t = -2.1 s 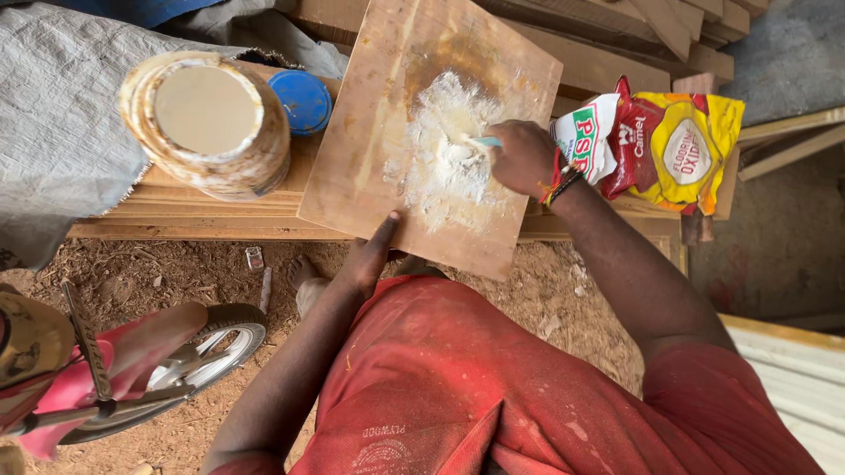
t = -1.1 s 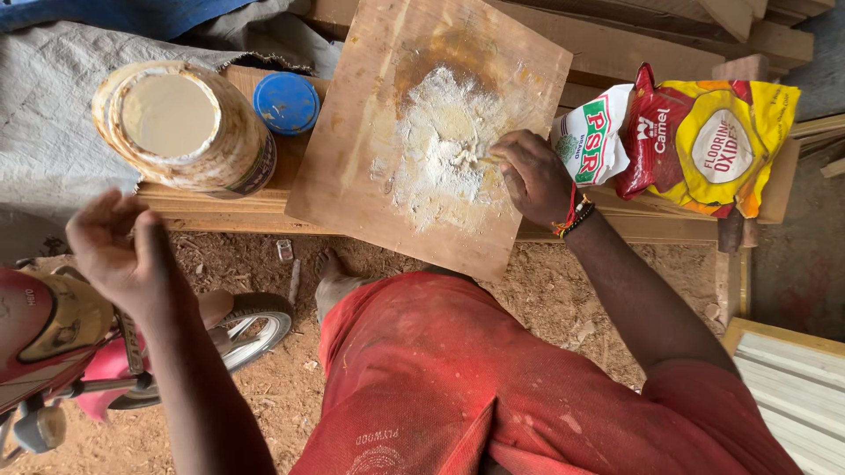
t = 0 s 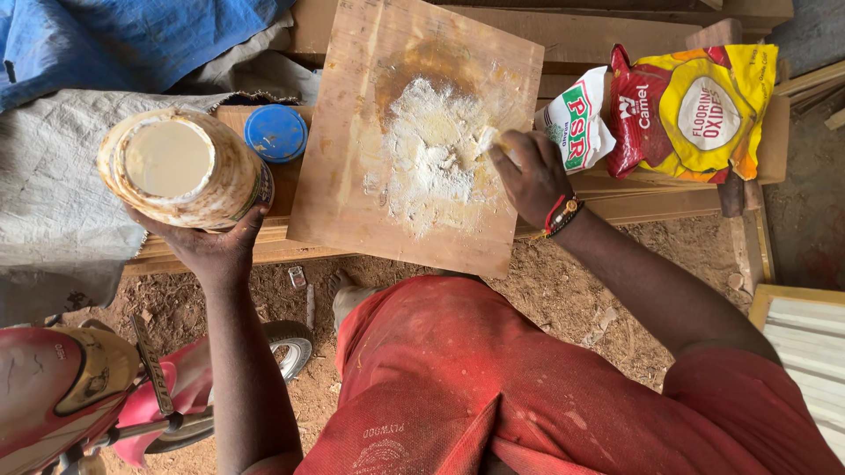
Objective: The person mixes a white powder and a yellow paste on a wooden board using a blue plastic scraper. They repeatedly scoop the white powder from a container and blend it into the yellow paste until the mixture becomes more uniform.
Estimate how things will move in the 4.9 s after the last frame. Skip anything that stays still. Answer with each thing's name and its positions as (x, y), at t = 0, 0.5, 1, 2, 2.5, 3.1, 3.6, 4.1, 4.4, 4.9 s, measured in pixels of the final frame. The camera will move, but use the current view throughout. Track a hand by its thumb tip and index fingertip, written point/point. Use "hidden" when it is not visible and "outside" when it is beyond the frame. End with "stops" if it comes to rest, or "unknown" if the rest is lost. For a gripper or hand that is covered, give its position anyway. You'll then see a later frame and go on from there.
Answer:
stained white plastic glue jar: (182, 169) (179, 166) (173, 170) (411, 132) (457, 135) (452, 147) (438, 147) (329, 120) (231, 168) (214, 166)
blue plastic scraper: (490, 140) (498, 169) (510, 144) (516, 184) (528, 175) (529, 177) (526, 184) (509, 170) (506, 167) (489, 152)
left hand: (263, 207)/(128, 203) (260, 206)/(128, 201) (258, 212)/(121, 207) (404, 158)/(458, 107) (463, 153)/(523, 120) (471, 167)/(524, 131) (453, 169)/(502, 122) (381, 166)/(300, 119) (307, 189)/(188, 192) (297, 191)/(176, 203)
right hand: (504, 162)/(492, 147) (519, 189)/(502, 171) (526, 178)/(511, 155) (532, 202)/(523, 174) (533, 187)/(527, 163) (527, 187)/(524, 165) (523, 190)/(516, 173) (514, 182)/(504, 161) (511, 174)/(498, 156) (506, 159)/(487, 147)

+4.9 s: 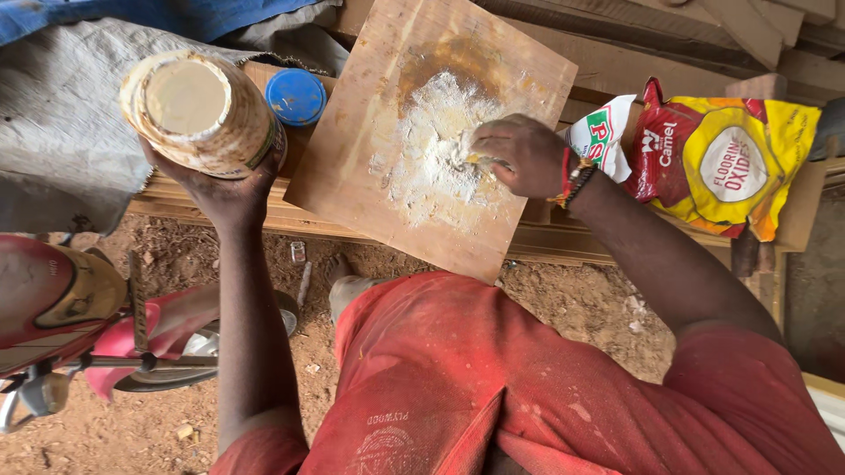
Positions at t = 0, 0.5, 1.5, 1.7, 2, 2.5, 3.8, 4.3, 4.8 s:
blue plastic scraper: (481, 158) (484, 144) (465, 168) (457, 171) (499, 156) (495, 155) (467, 169) (444, 148) (468, 160)
left hand: (276, 155)/(147, 140) (272, 225)/(219, 216) (323, 236)/(333, 225) (339, 237)/(370, 229) (347, 227)/(378, 227) (355, 213)/(382, 223) (339, 203)/(376, 219) (347, 208)/(376, 225) (360, 204)/(387, 212)
right hand: (496, 169)/(478, 152) (508, 166)/(489, 146) (485, 165)/(459, 158) (478, 162)/(458, 168) (517, 169)/(497, 158) (518, 159)/(517, 160) (469, 173)/(471, 179) (443, 155)/(443, 146) (489, 166)/(471, 147)

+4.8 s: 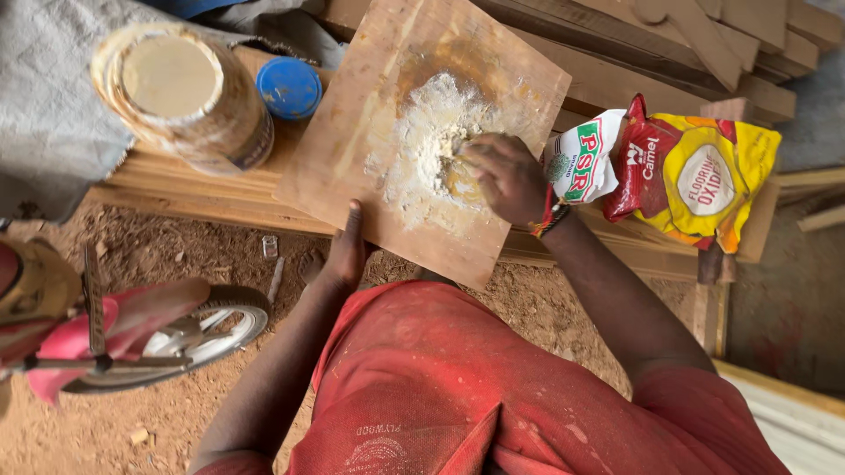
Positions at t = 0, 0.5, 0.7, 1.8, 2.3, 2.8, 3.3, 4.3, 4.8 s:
blue plastic scraper: (465, 164) (484, 173) (470, 174) (452, 172) (494, 177) (465, 179) (461, 154) (424, 166) (489, 168)
right hand: (486, 170)/(469, 151) (491, 193)/(482, 169) (485, 190)/(477, 166) (475, 187)/(463, 166) (493, 189)/(484, 168) (463, 189)/(464, 166) (457, 165)/(452, 148) (459, 186)/(440, 187) (501, 191)/(486, 165)

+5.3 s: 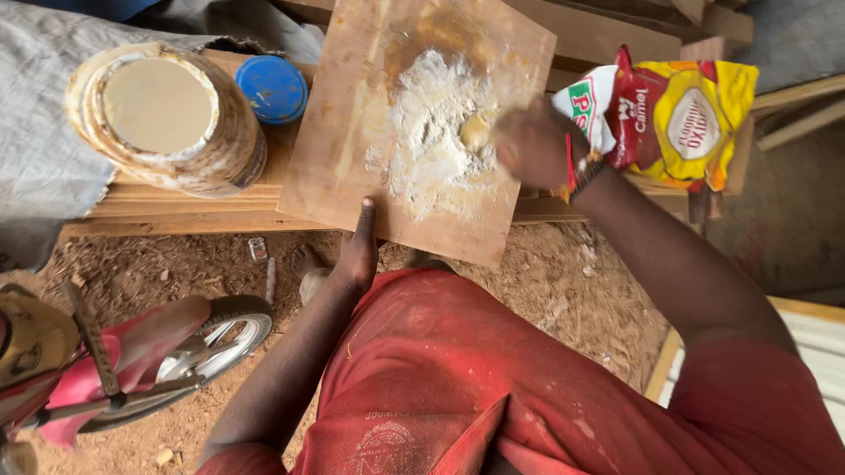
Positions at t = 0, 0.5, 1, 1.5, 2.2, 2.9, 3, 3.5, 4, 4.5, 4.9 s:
blue plastic scraper: (488, 129) (496, 129) (467, 146) (469, 131) (460, 159) (468, 168) (479, 149) (491, 131) (501, 156) (473, 132) (466, 149)
left hand: (366, 202)/(371, 201) (360, 209)/(371, 209) (361, 204)/(374, 213) (366, 205)/(380, 209) (375, 203)/(386, 214) (381, 202)/(395, 214) (379, 202)/(395, 213) (369, 204)/(383, 213) stops
right hand: (508, 151)/(511, 150) (500, 140)/(490, 129) (469, 152)/(464, 137) (480, 137)/(464, 128) (489, 156)/(469, 138) (486, 178)/(464, 167) (501, 167)/(482, 152) (505, 136)/(489, 122) (510, 165)/(504, 153) (476, 133)/(470, 120) (486, 167)/(459, 146)

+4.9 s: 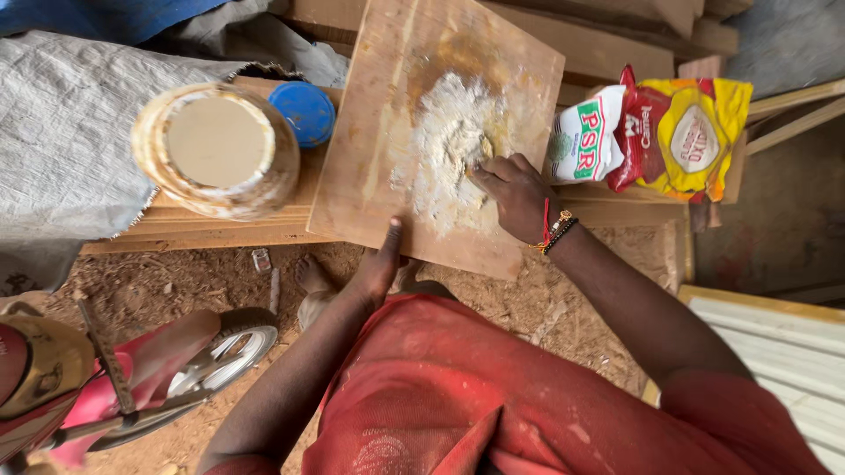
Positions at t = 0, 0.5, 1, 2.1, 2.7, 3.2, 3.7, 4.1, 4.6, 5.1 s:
blue plastic scraper: (478, 169) (544, 188) (527, 158) (500, 152) (509, 186) (508, 167) (471, 139) (488, 152) (492, 184) (482, 153)
left hand: (391, 221)/(393, 226) (403, 222)/(401, 227) (406, 223)/(405, 229) (401, 225)/(402, 223) (408, 222)/(414, 224) (411, 223)/(416, 225) (405, 227)/(413, 228) (386, 227)/(400, 234) (383, 224)/(390, 229) (391, 222)/(401, 228)
right hand: (497, 186)/(471, 167) (579, 182)/(549, 184) (563, 154)/(539, 155) (512, 154)/(498, 150) (539, 191)/(512, 186) (534, 183)/(506, 202) (508, 137)/(477, 142) (499, 160)/(481, 151) (492, 176)/(493, 165) (480, 138)/(484, 140)

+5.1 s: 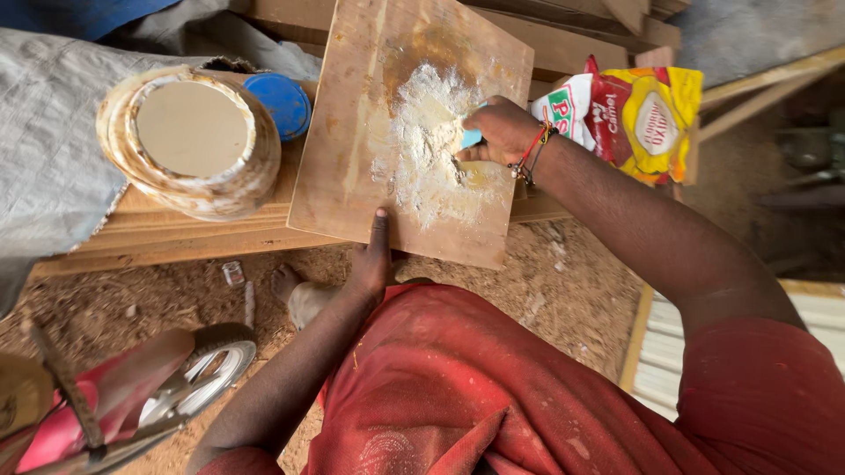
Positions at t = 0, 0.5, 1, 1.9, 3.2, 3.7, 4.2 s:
blue plastic scraper: (466, 137) (460, 125) (461, 125) (483, 129) (447, 135) (493, 147) (487, 149)
left hand: (380, 214)/(389, 221) (389, 210)/(399, 214) (399, 207)/(405, 211) (388, 202)/(398, 214) (384, 205)/(384, 210) (384, 210)/(393, 210) (385, 209)/(394, 216)
right hand: (463, 122)/(467, 124) (495, 139)/(466, 132) (495, 116)/(461, 118) (502, 114)/(479, 117) (482, 138)/(449, 127) (525, 138)/(493, 146) (515, 138)/(489, 145)

